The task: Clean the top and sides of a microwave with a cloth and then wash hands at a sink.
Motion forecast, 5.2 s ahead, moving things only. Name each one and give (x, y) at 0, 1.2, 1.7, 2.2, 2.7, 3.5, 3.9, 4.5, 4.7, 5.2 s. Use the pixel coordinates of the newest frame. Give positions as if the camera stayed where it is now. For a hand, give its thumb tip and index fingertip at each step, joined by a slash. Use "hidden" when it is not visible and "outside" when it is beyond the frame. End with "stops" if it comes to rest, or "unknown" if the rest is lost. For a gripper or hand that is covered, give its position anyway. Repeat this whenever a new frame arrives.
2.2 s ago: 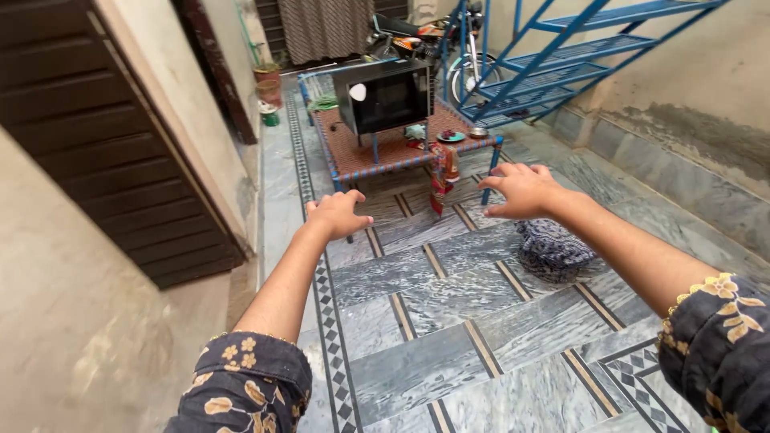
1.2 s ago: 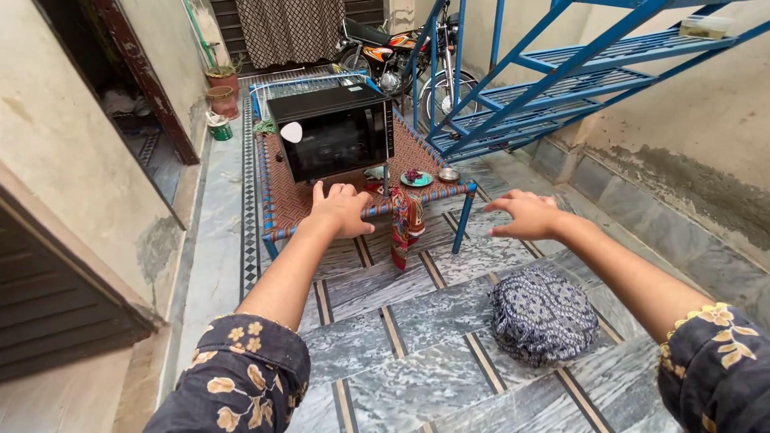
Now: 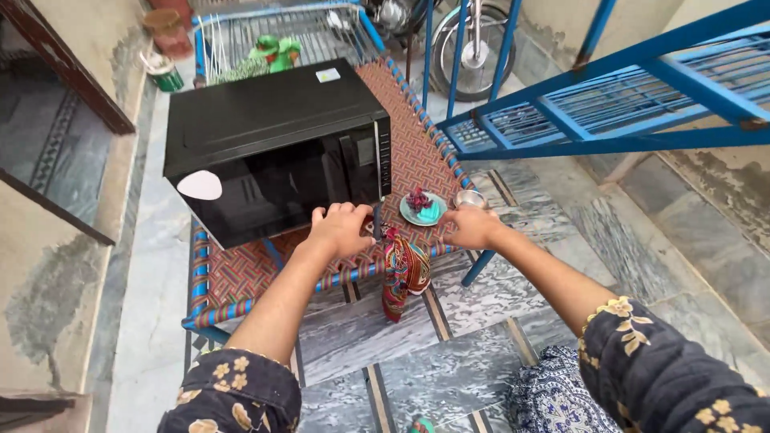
red multicolored patterned cloth: (404, 269) (403, 252) (419, 239) (437, 232) (448, 217) (438, 200) (418, 207) (380, 172) (359, 163) (334, 181)
left hand: (373, 246)/(368, 213) (412, 216)/(397, 219) (431, 188)/(429, 189) (464, 190)/(475, 177) (468, 153)/(454, 134) (457, 143)/(449, 126) (429, 131)/(415, 115) (354, 106)/(345, 95) (296, 103)/(290, 94) (220, 123)/(218, 111)
right hand: (445, 245)/(443, 228) (410, 222)/(410, 215) (437, 199)/(429, 196) (472, 121)/(473, 134) (470, 75)/(469, 81) (446, 63)/(450, 81) (433, 86)/(433, 89) (366, 52)/(366, 41) (335, 43)/(339, 35) (257, 91)/(265, 71)

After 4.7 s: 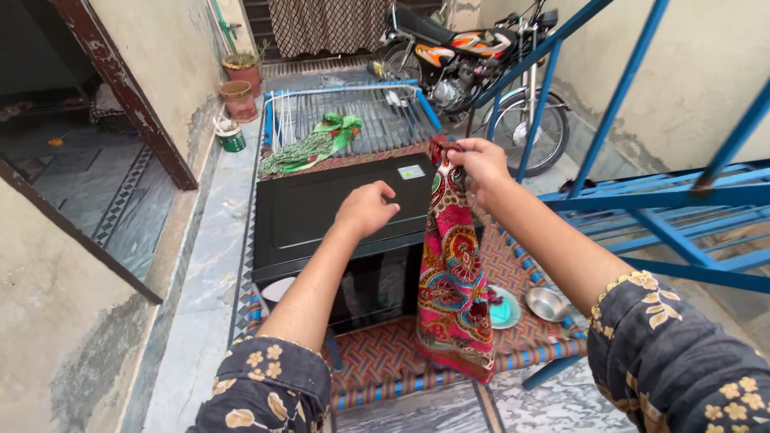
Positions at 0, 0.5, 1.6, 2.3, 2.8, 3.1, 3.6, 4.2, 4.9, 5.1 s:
red multicolored patterned cloth: (454, 271) (407, 277) (395, 265) (433, 229) (440, 231) (438, 231) (435, 196) (407, 199) (377, 210) (380, 213)
left hand: (398, 210)/(391, 197) (309, 217)/(307, 204) (309, 238)/(301, 193) (363, 215)/(348, 181) (363, 215)/(348, 180) (365, 214)/(348, 180) (363, 212)/(346, 178) (299, 211)/(282, 187) (285, 216)/(260, 185) (284, 214)/(256, 184)
right hand: (449, 153)/(453, 144) (350, 187)/(360, 167) (337, 218)/(337, 202) (372, 172)/(383, 155) (393, 157)/(406, 148) (402, 152)/(422, 146) (364, 160)/(385, 151) (346, 165)/(354, 147) (281, 184)/(279, 174) (288, 178)/(295, 164)

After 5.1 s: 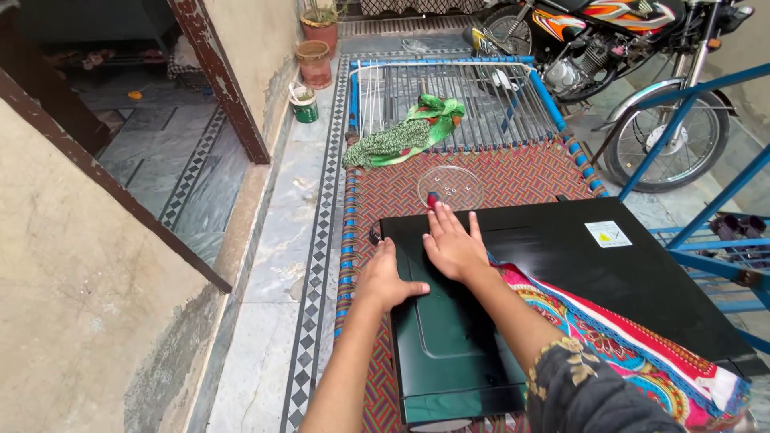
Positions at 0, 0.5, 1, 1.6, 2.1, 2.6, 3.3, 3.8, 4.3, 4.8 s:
red multicolored patterned cloth: (584, 327) (579, 345) (594, 380) outside outside outside outside outside outside outside
left hand: (426, 296)/(383, 238) (377, 254)/(385, 254) (379, 246)/(378, 244) (422, 283)/(420, 302) (445, 318)/(396, 308) (433, 342)/(422, 316) (475, 347)/(424, 317) (521, 376)/(486, 331) (531, 353)/(486, 327) (557, 339)/(517, 302)
right hand: (431, 237)/(438, 212) (398, 274)/(388, 242) (419, 341)/(396, 298) outside/(455, 429) (595, 390)/(573, 338) (524, 427)/(519, 364) (549, 420)/(541, 362) (696, 358)/(714, 322) (528, 351)/(513, 309) (667, 294)/(699, 269)

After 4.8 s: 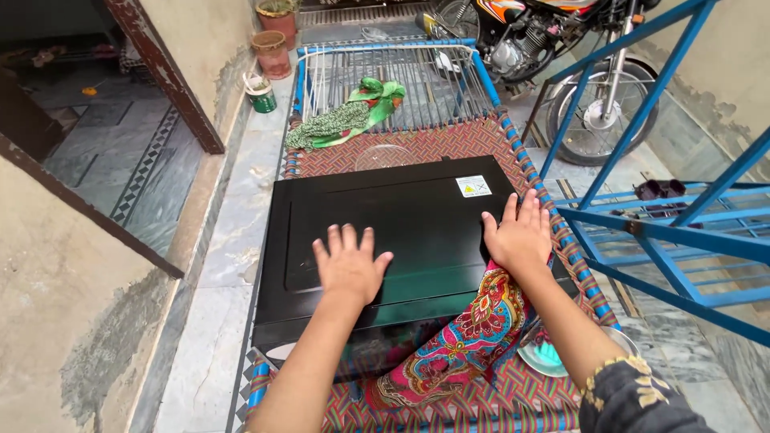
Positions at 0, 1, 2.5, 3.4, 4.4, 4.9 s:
red multicolored patterned cloth: (475, 331) (477, 296) (429, 353) (413, 344) (376, 296) (368, 314)
left hand: (385, 253)/(360, 229) (430, 243)/(400, 208) (409, 226)/(387, 207) (250, 228)/(261, 228) (266, 243)/(256, 241) (250, 249)/(229, 239)
right hand: (487, 213)/(518, 192) (439, 173)/(457, 151) (359, 283)/(380, 248) (350, 261)/(389, 222) (295, 202)/(309, 179) (253, 286)/(250, 252)

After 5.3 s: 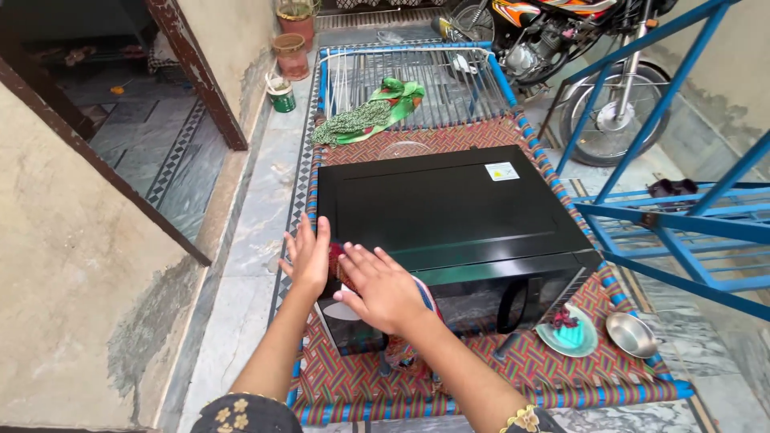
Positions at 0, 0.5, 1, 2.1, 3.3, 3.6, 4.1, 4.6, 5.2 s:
red multicolored patterned cloth: (415, 313) (446, 349) (459, 369) (375, 325) (422, 240) (429, 237) (451, 259) (431, 292) (417, 264)
left hand: (321, 221)/(299, 216) (393, 253)/(363, 222) (442, 296)/(408, 238) (406, 151)/(416, 153) (357, 133)/(351, 101) (370, 126)/(391, 133) (395, 184)/(387, 172) (408, 259)/(396, 209) (367, 232)/(366, 226)
right hand: (339, 295)/(344, 255) (450, 280)/(471, 243) (486, 288)/(488, 284) (483, 182)/(422, 205) (585, 111)/(589, 73) (557, 133)/(543, 152) (551, 182)/(535, 152) (494, 251)/(486, 230) (394, 283)/(412, 234)

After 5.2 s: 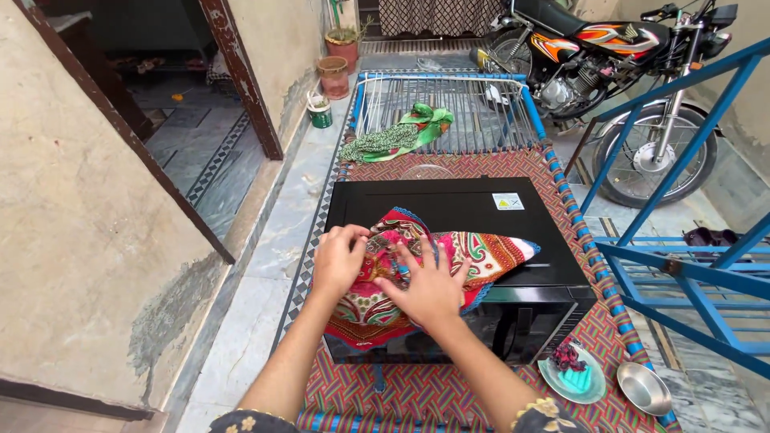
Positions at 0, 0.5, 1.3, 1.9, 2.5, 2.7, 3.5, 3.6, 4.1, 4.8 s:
red multicolored patterned cloth: (403, 271) (485, 267) (358, 259) (460, 258) (355, 253) (428, 255) (334, 256) (330, 256) (339, 248) (360, 229)
left hand: (360, 236)/(361, 231) (343, 242)/(327, 228) (313, 223)/(298, 220) (311, 220)/(303, 218) (301, 222)/(291, 223) (312, 224)/(298, 217) (264, 224)/(295, 220) (262, 223)/(287, 221) (291, 213)/(302, 213) (341, 191)/(324, 193)
right hand: (377, 284)/(402, 242) (480, 262)/(514, 232) (347, 273)/(350, 236) (460, 248)/(481, 219) (343, 280)/(342, 250) (423, 269)/(431, 244) (305, 293)/(308, 252) (305, 286)/(308, 252) (313, 258)/(320, 235) (336, 223)/(347, 199)

